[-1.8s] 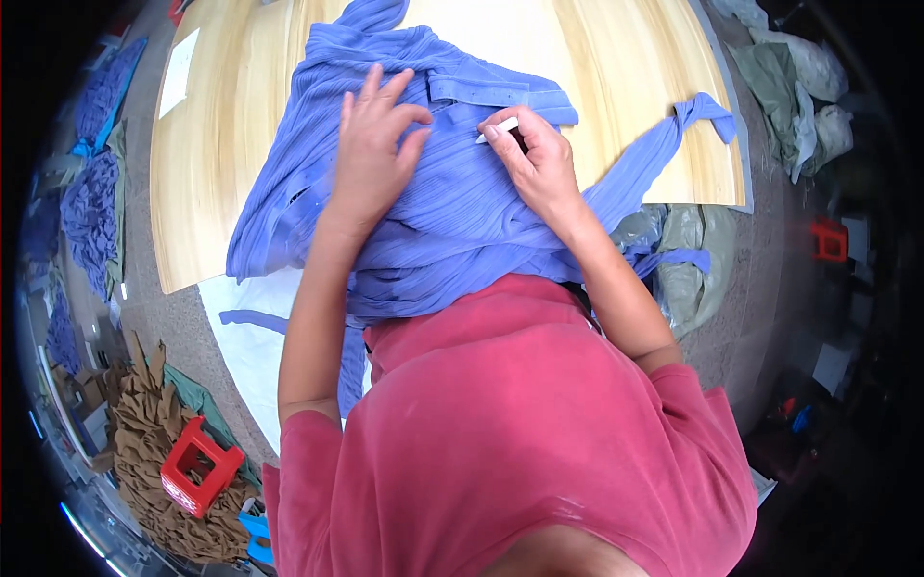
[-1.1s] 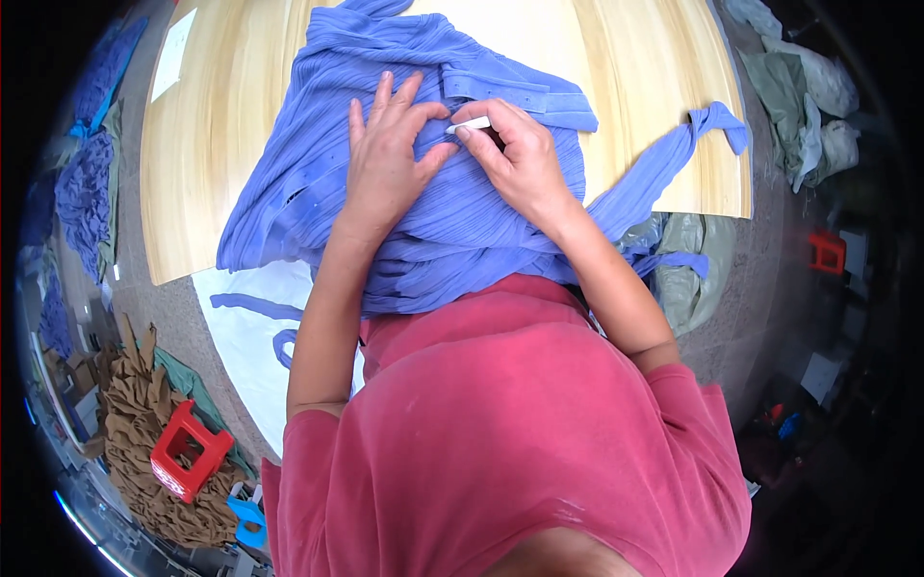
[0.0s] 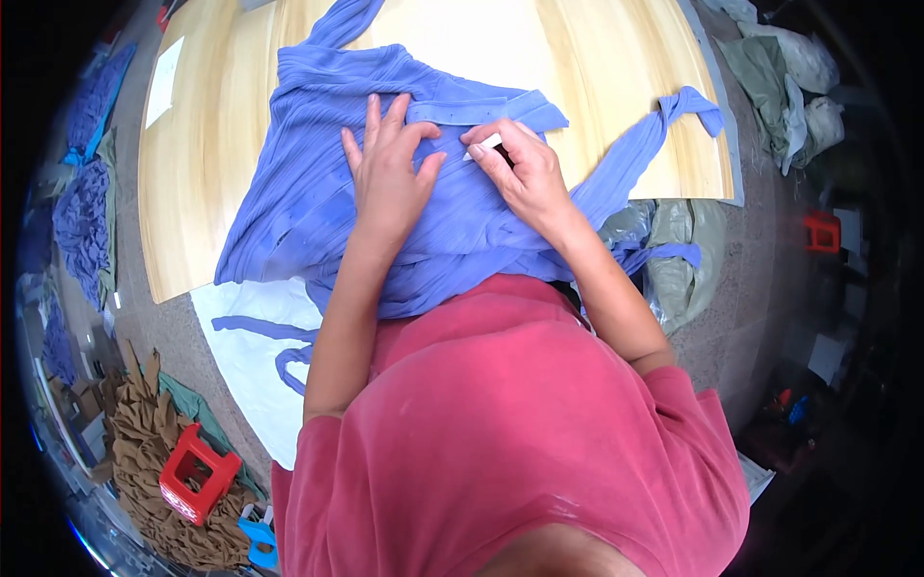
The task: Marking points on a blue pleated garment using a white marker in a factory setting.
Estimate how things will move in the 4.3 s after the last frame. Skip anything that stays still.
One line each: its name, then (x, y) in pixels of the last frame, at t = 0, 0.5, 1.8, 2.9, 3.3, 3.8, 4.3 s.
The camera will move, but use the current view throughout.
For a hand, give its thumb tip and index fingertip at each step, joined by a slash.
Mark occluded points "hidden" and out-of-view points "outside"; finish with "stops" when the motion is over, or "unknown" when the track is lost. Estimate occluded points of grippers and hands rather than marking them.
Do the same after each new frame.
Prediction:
white marker: (482, 146) (467, 138) (461, 144) (476, 141) (477, 135) (477, 157) (484, 150)
right hand: (471, 152)/(474, 145) (461, 146)/(459, 133) (456, 151)/(456, 139) (469, 143)/(471, 139) (470, 139)/(473, 134) (471, 158)/(472, 158) (478, 152)/(474, 151)

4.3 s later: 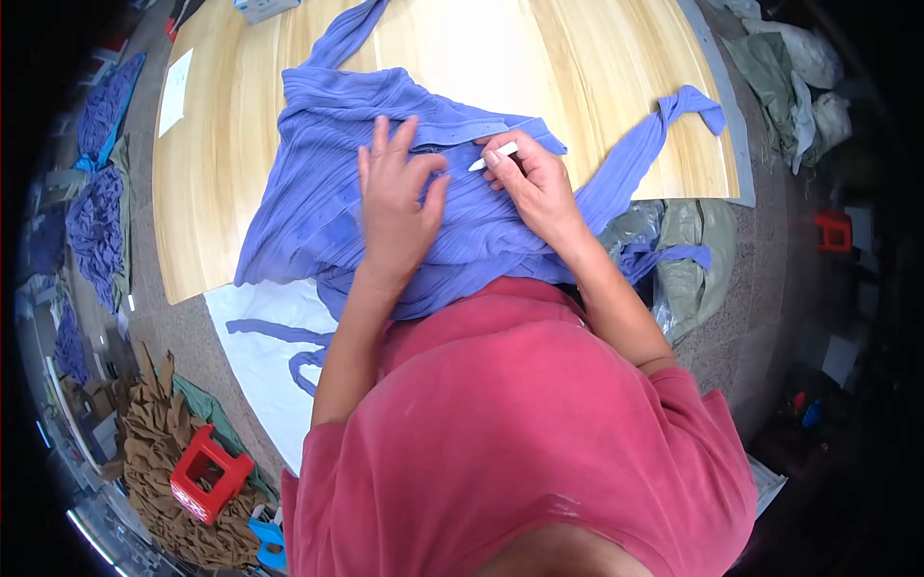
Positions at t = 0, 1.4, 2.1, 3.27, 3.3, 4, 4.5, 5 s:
blue pleated garment: (397, 195) hidden (401, 191) (401, 192) (401, 192) (416, 195) stops
white marker: (494, 156) (505, 174) (497, 191) (489, 168) (486, 168) (529, 184) (526, 155) (514, 159)
right hand: (488, 158)/(484, 157) (500, 182)/(496, 169) (494, 195)/(486, 177) (484, 171)/(486, 158) (483, 169)/(486, 157) (522, 184)/(525, 178) (521, 162)/(520, 150) (508, 163)/(510, 154)

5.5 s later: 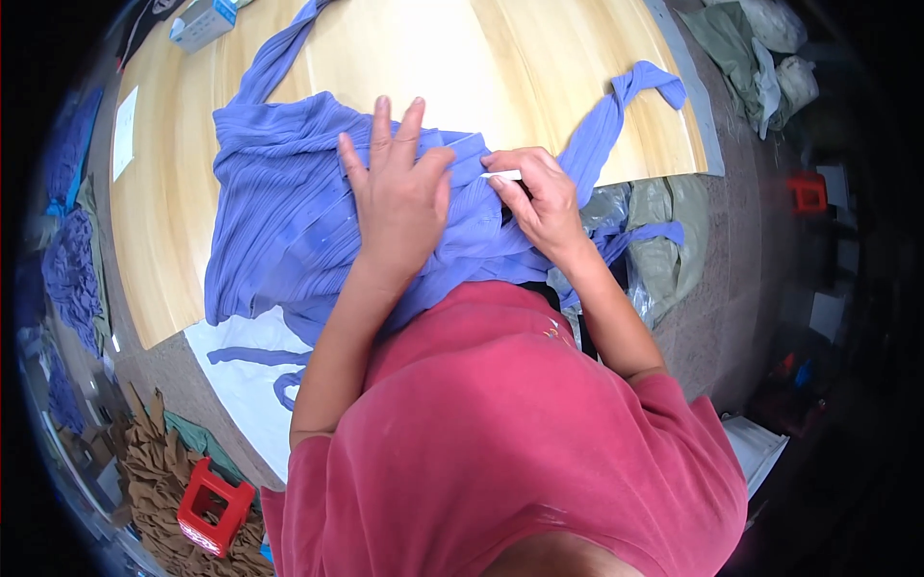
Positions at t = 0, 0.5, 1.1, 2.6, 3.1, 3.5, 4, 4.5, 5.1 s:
blue pleated garment: (361, 213) (373, 214) (368, 212) (311, 401) stops
blue pleated garment: hidden hidden hidden (374, 110) (424, 122) (410, 120) (414, 65) (473, 104) (469, 107)
white marker: (502, 176) (493, 150) (478, 145) hidden (642, 126) (522, 113) hidden hidden hidden
left hand: (445, 176)/(444, 158) (461, 171)/(457, 149) (460, 168)/(458, 145) (222, 291)/(217, 248) (259, 198)/(238, 170) (254, 169)/(257, 152) (112, 64)/(139, 22) (241, 181)/(236, 154) (263, 107)/(267, 68)
right hand: (498, 180)/(495, 169) (491, 160)/(488, 146) (480, 145)/(483, 139) outside (611, 114)/(607, 108) (498, 112)/(498, 106) unknown

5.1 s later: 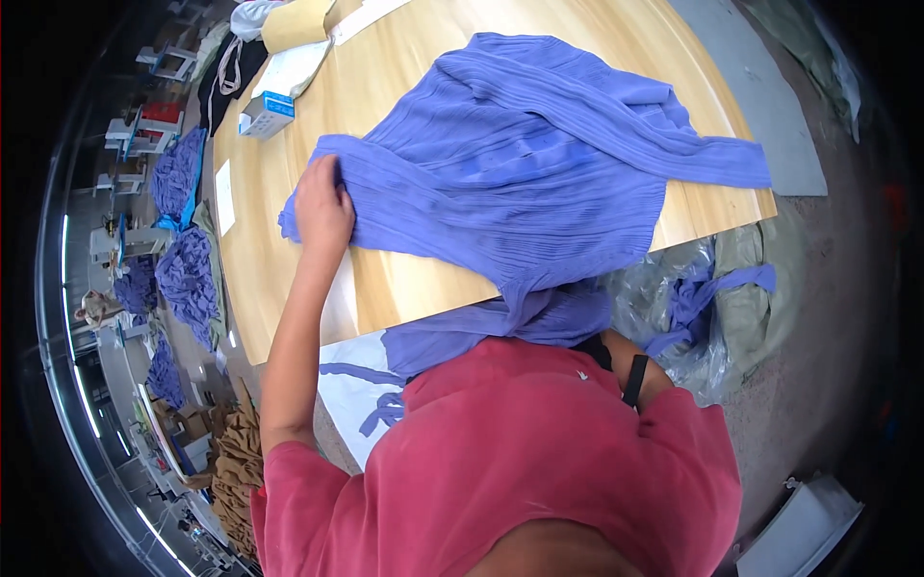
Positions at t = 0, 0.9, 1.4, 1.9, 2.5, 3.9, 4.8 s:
blue pleated garment: (520, 170) (475, 189) (487, 176) (486, 175) (453, 193) (443, 211) (444, 208)
white marker: hidden hidden (642, 179) (594, 183) (516, 194) (360, 272) (371, 281)
left hand: (337, 186)/(331, 155) (302, 337)/(295, 330) (420, 227)/(405, 196) (359, 286)/(346, 269) (343, 265)/(339, 262) (380, 296)/(358, 283) (381, 298)/(360, 287)
right hand: (603, 308)/(596, 315) (653, 271)/(646, 281) (627, 166)/(640, 147) (784, 168)/(779, 155) (494, 193)/(485, 181) (347, 279)/(355, 280) (369, 289)/(365, 282)

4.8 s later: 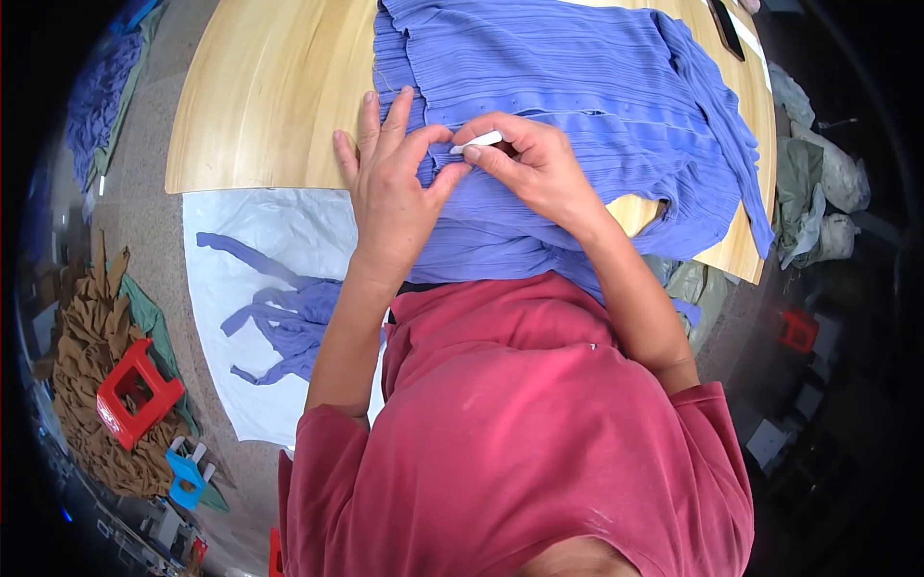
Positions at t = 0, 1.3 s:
white marker: (476, 143) (553, 156)
left hand: (457, 169)/(444, 140) (484, 179)/(481, 138)
right hand: (470, 150)/(463, 138) (545, 163)/(539, 148)

